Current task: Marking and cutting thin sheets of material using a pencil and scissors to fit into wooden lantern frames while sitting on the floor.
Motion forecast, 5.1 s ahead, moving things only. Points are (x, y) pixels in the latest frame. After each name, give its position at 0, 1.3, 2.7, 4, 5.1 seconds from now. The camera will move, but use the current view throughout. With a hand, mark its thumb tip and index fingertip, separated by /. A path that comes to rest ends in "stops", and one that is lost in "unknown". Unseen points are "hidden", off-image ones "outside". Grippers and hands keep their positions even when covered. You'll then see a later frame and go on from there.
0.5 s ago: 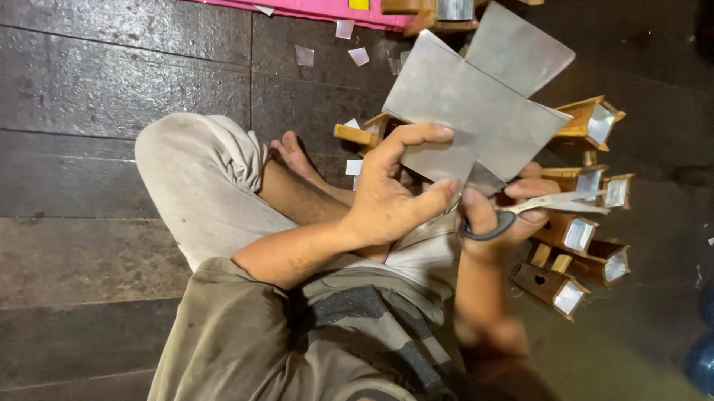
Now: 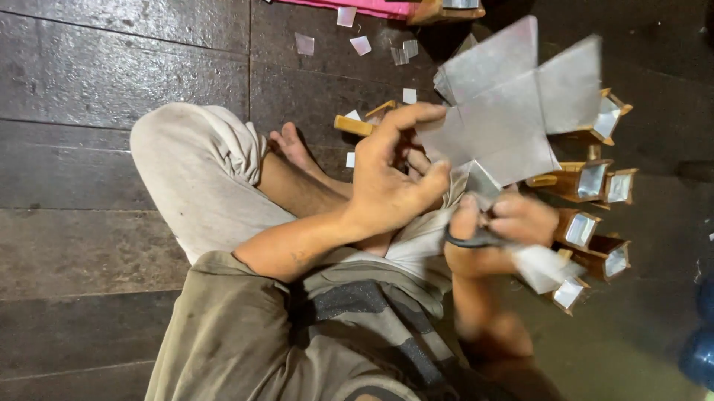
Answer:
cross-shaped thin translucent sheet: (504, 120) (489, 132) stops
black-handled scissors: (500, 242) (450, 243) (447, 232) stops
small square sheet offcut: (483, 183) (337, 160) stops
left hand: (442, 164)/(437, 111) (423, 161)/(429, 71) (420, 174)/(427, 80) stops
right hand: (473, 192)/(502, 229) (441, 288)/(418, 222) (436, 282)/(416, 227) (433, 282)/(421, 226) (433, 278)/(421, 238)

